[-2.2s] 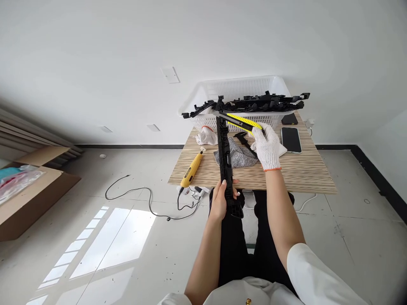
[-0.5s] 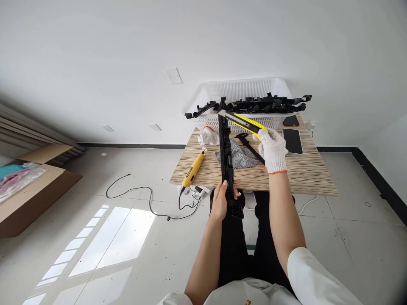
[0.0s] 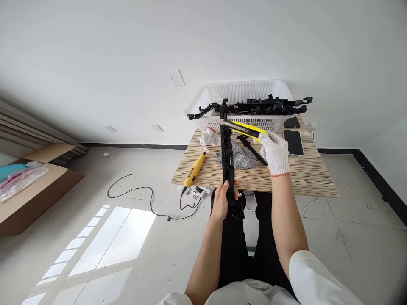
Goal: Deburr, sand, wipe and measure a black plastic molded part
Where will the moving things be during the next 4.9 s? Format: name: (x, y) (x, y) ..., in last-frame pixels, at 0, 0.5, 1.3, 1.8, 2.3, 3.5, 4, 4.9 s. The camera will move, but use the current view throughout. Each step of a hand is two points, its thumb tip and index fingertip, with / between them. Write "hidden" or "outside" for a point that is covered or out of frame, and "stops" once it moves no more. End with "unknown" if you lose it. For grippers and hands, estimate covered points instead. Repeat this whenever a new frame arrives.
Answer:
yellow and black utility knife: (248, 130) (250, 126) (238, 139) (248, 140) (246, 146) (257, 153) (252, 148) (244, 117)
right hand: (261, 132)/(258, 132) (262, 131)/(260, 133) (251, 145)/(249, 136) (260, 145)/(259, 136) (259, 145)/(257, 137) (269, 152)/(266, 144) (265, 149)/(264, 142) (256, 124)/(256, 116)

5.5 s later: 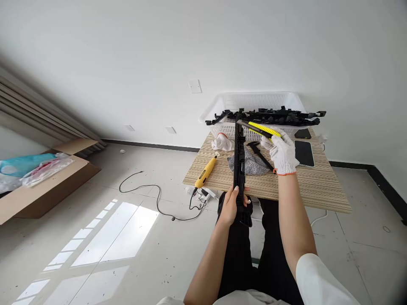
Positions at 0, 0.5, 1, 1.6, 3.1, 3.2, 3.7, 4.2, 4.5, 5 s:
yellow and black utility knife: (263, 130) (271, 135) (269, 146) (272, 145) (275, 136) (271, 138) (267, 142) (265, 144) (263, 137) (261, 144)
right hand: (273, 136)/(274, 130) (283, 142)/(282, 135) (284, 148)/(284, 142) (286, 148)/(286, 142) (283, 142)/(286, 137) (283, 142)/(285, 137) (279, 145)/(281, 139) (278, 146)/(280, 140) (276, 146)/(278, 139) (275, 148)/(276, 141)

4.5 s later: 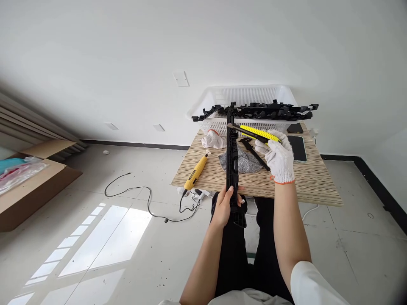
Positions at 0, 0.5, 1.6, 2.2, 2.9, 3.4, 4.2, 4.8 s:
yellow and black utility knife: (256, 134) (253, 141) (259, 143) (257, 150) (259, 142) (254, 138) (254, 143) (251, 153)

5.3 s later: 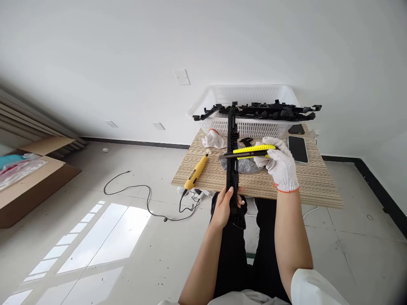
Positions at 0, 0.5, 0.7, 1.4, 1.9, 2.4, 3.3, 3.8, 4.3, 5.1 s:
yellow and black utility knife: (251, 152) (255, 156) (256, 146) (256, 146) (255, 155) (256, 154) (252, 155) (255, 148) (270, 157) (261, 163)
right hand: (266, 149)/(265, 140) (270, 151)/(269, 143) (269, 150)/(269, 142) (271, 149)/(270, 141) (271, 150)/(270, 141) (271, 151)/(271, 143) (270, 153)/(267, 144) (273, 152)/(269, 143) (282, 154)/(281, 146) (271, 157)/(266, 150)

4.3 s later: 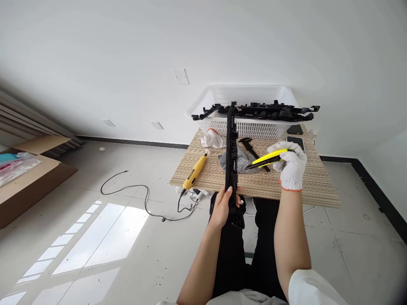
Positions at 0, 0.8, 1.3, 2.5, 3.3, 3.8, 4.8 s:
yellow and black utility knife: (270, 158) (261, 163) (265, 164) (267, 148) (261, 145) (261, 144) (267, 148)
right hand: (282, 155)/(280, 146) (271, 157)/(266, 151) (275, 158)/(271, 151) (284, 150)/(284, 143) (278, 151)/(277, 143) (276, 151)/(276, 143) (281, 153)/(282, 145)

